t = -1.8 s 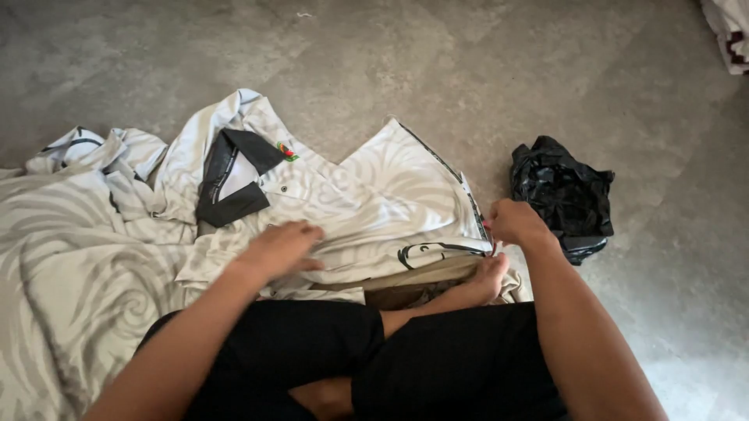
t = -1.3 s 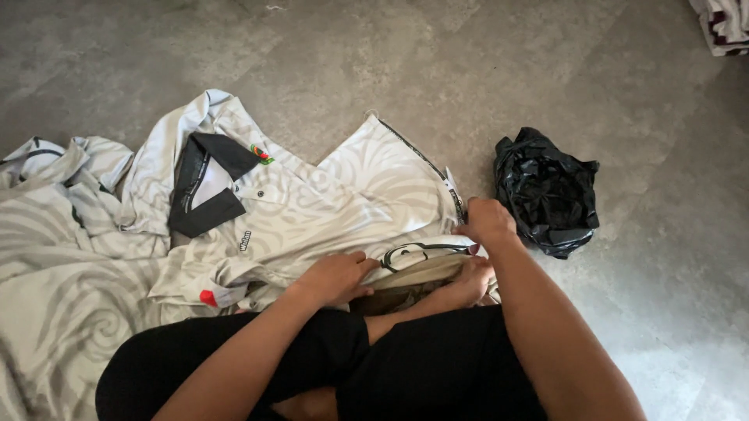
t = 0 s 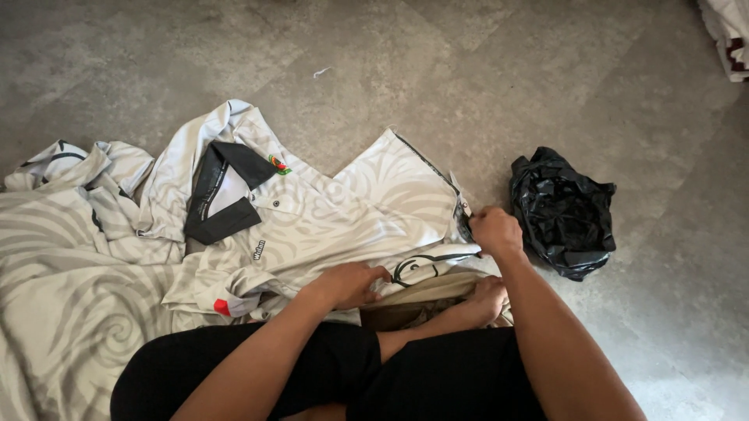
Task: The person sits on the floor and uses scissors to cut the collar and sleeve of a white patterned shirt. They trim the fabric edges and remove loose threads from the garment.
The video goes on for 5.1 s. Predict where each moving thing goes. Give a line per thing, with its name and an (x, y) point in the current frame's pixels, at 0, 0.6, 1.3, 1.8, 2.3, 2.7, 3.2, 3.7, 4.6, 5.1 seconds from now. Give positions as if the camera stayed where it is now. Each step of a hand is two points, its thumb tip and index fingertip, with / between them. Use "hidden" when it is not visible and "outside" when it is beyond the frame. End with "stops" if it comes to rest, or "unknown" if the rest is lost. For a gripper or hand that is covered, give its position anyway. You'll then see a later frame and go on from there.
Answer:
white patterned polo shirt with black collar: (314, 228) (315, 228) (315, 226) (314, 224) (321, 215) stops
black-handled scissors: (466, 208) (469, 215) (482, 188) (443, 201) (443, 182) (443, 185) (439, 189) (429, 176) stops
left hand: (380, 298)/(385, 280) (379, 298)/(384, 281) (379, 298)/(384, 281) (381, 261)/(386, 246) (393, 139)/(389, 121) (397, 127)/(396, 124) (385, 133)/(385, 130) (394, 137)/(391, 135) stops
right hand: (471, 223)/(476, 222) (467, 239)/(480, 216) (472, 204)/(488, 193) (450, 207)/(439, 190) (453, 206)/(449, 182) (451, 208)/(451, 186) (440, 213)/(448, 192) (436, 197)/(443, 176) (439, 194)/(444, 179) (442, 191)/(443, 177)

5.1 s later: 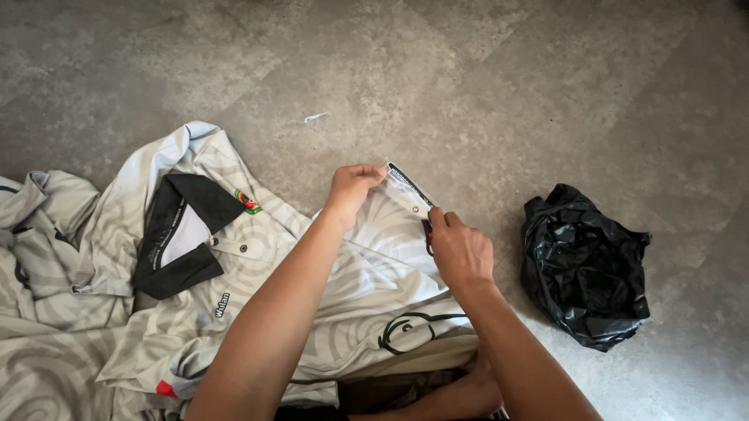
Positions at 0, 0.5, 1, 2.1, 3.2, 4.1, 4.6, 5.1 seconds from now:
black-handled scissors: (420, 214) (426, 213) (428, 207) (413, 228) (411, 220) stops
left hand: (386, 175)/(386, 172) (366, 169)/(366, 167) (378, 185)/(375, 178) (353, 176)/(361, 180) (357, 181)/(362, 182) (358, 183)/(365, 188) (357, 182)/(364, 189) (368, 189)/(372, 192)
right hand: (439, 237)/(440, 222) (431, 244)/(440, 214) (422, 241)/(436, 209) (423, 257)/(423, 229) (424, 249)/(424, 220) (422, 248)/(424, 223) stops

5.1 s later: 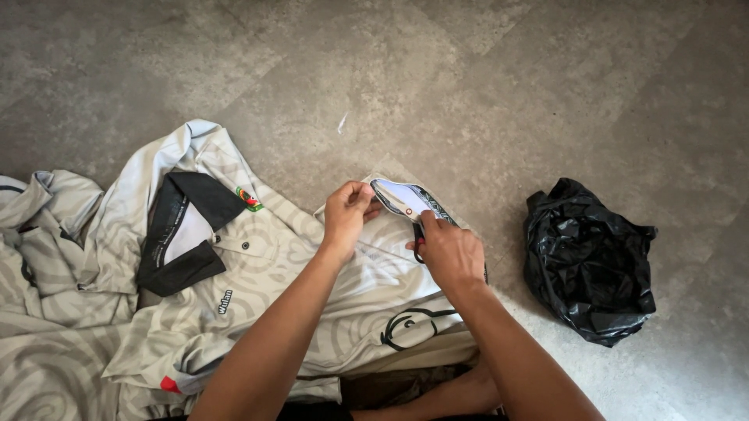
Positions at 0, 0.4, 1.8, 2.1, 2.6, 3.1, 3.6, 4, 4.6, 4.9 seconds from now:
white patterned polo shirt with black collar: (294, 269) (294, 268) (338, 288) (338, 288) (305, 272) (293, 274) (280, 279) stops
black-handled scissors: (412, 215) (418, 215) (556, 214) (514, 217) (467, 223) (433, 196) (418, 203) (420, 197) (412, 200) (403, 204)
left hand: (369, 186)/(373, 189) (353, 178)/(357, 181) (654, 246)/(667, 221) (496, 220)/(494, 192) (388, 175)/(380, 159) (377, 206)/(383, 195) (388, 227)/(387, 212) (383, 221)/(390, 210) (378, 220)/(376, 203) (387, 222)/(390, 210)
right hand: (424, 245)/(427, 223) (423, 247)/(430, 217) (553, 259)/(560, 218) (516, 257)/(522, 217) (459, 250)/(471, 218) (423, 220)/(436, 185) (400, 226)/(417, 194) (402, 220)/(420, 186) (407, 218)/(418, 190) (400, 231)/(410, 195)

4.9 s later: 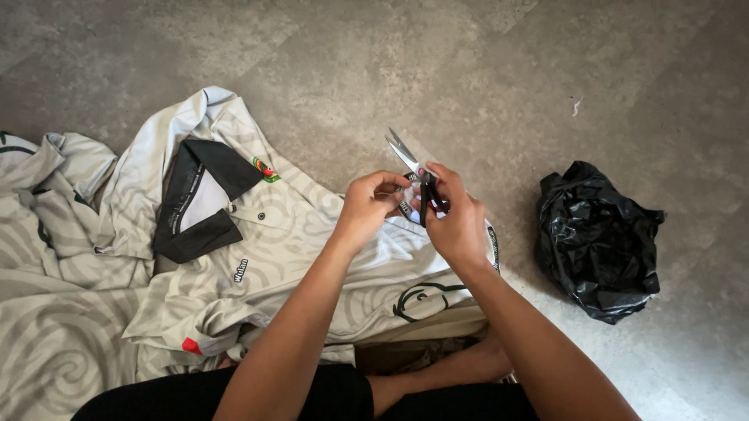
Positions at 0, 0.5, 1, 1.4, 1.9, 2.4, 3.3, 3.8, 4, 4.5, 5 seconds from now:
black-handled scissors: (423, 177) (440, 164) (432, 196) (439, 200) (432, 193) (427, 192) (424, 193) (428, 192) (428, 192) (526, 190) (594, 201)
left hand: (403, 195)/(406, 183) (417, 198)/(417, 187) (387, 180)/(386, 174) (381, 174)/(381, 171) (380, 175)/(382, 172) (380, 176)/(383, 174) (378, 172)/(381, 172) (372, 169)/(375, 170) (367, 169)/(371, 170) (454, 199)/(455, 197) (581, 252)/(621, 226)
right hand: (418, 203)/(431, 167) (421, 191)/(449, 155) (423, 229)/(434, 192) (447, 231)/(452, 203) (449, 214)/(449, 197) (446, 213)/(446, 197) (448, 223)/(441, 193) (451, 210)/(452, 202) (450, 213)/(452, 201) (521, 218)/(535, 193) (575, 240)/(595, 210)

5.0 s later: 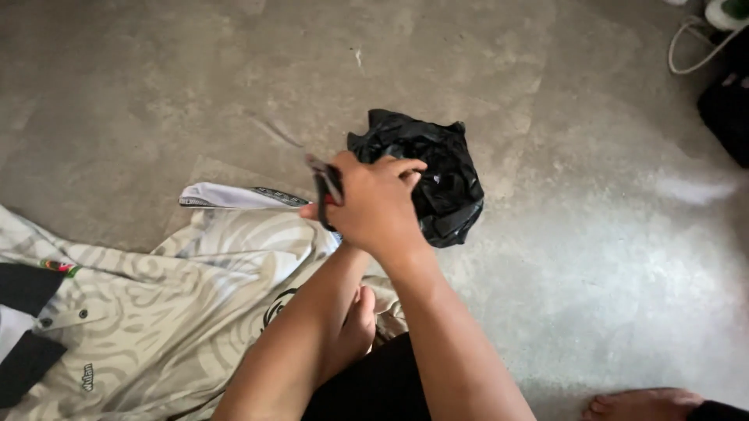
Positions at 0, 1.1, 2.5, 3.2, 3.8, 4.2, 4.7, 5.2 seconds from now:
white patterned polo shirt with black collar: (146, 318) (126, 334) (138, 327) (143, 325) (146, 324) (147, 323) (137, 323) (135, 328)
black-handled scissors: (315, 166) (306, 197) (280, 212) (291, 217) (250, 258) (289, 222) (432, 141) (407, 143)
left hand: (354, 211)/(388, 167) (300, 306)/(293, 279) (236, 280)/(235, 264) (199, 281)/(198, 275) (199, 279)/(196, 273) (201, 277)/(200, 270) (246, 267)/(245, 260) (239, 272)/(235, 266)
right hand: (308, 214)/(331, 171) (318, 222)/(320, 196) (290, 244)/(289, 215) (296, 249)/(294, 218) (270, 270)/(258, 252) (299, 240)/(285, 214) (414, 171)/(429, 157) (389, 179)/(406, 155)

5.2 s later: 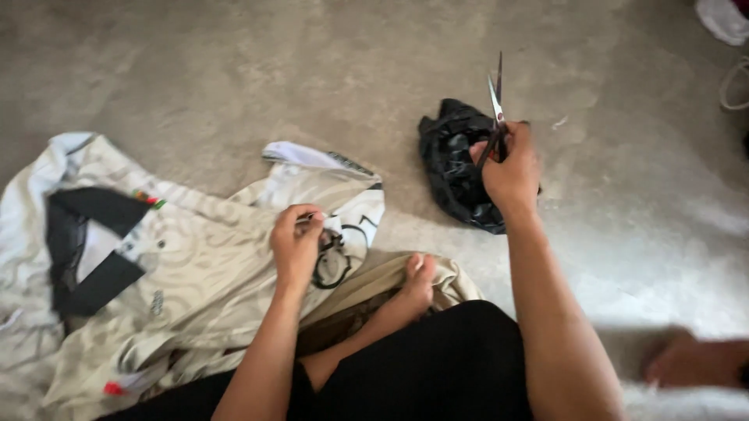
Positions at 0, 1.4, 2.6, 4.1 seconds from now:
white patterned polo shirt with black collar: (212, 258) (194, 268) stops
black-handled scissors: (500, 120) (321, 200) (308, 205) (324, 207)
left hand: (321, 219)/(319, 212) (303, 221)/(315, 225) (316, 232)/(309, 212) (297, 216)/(296, 213)
right hand: (476, 152)/(495, 132) (323, 223)/(313, 188) (311, 228)/(300, 184) (320, 236)/(315, 197)

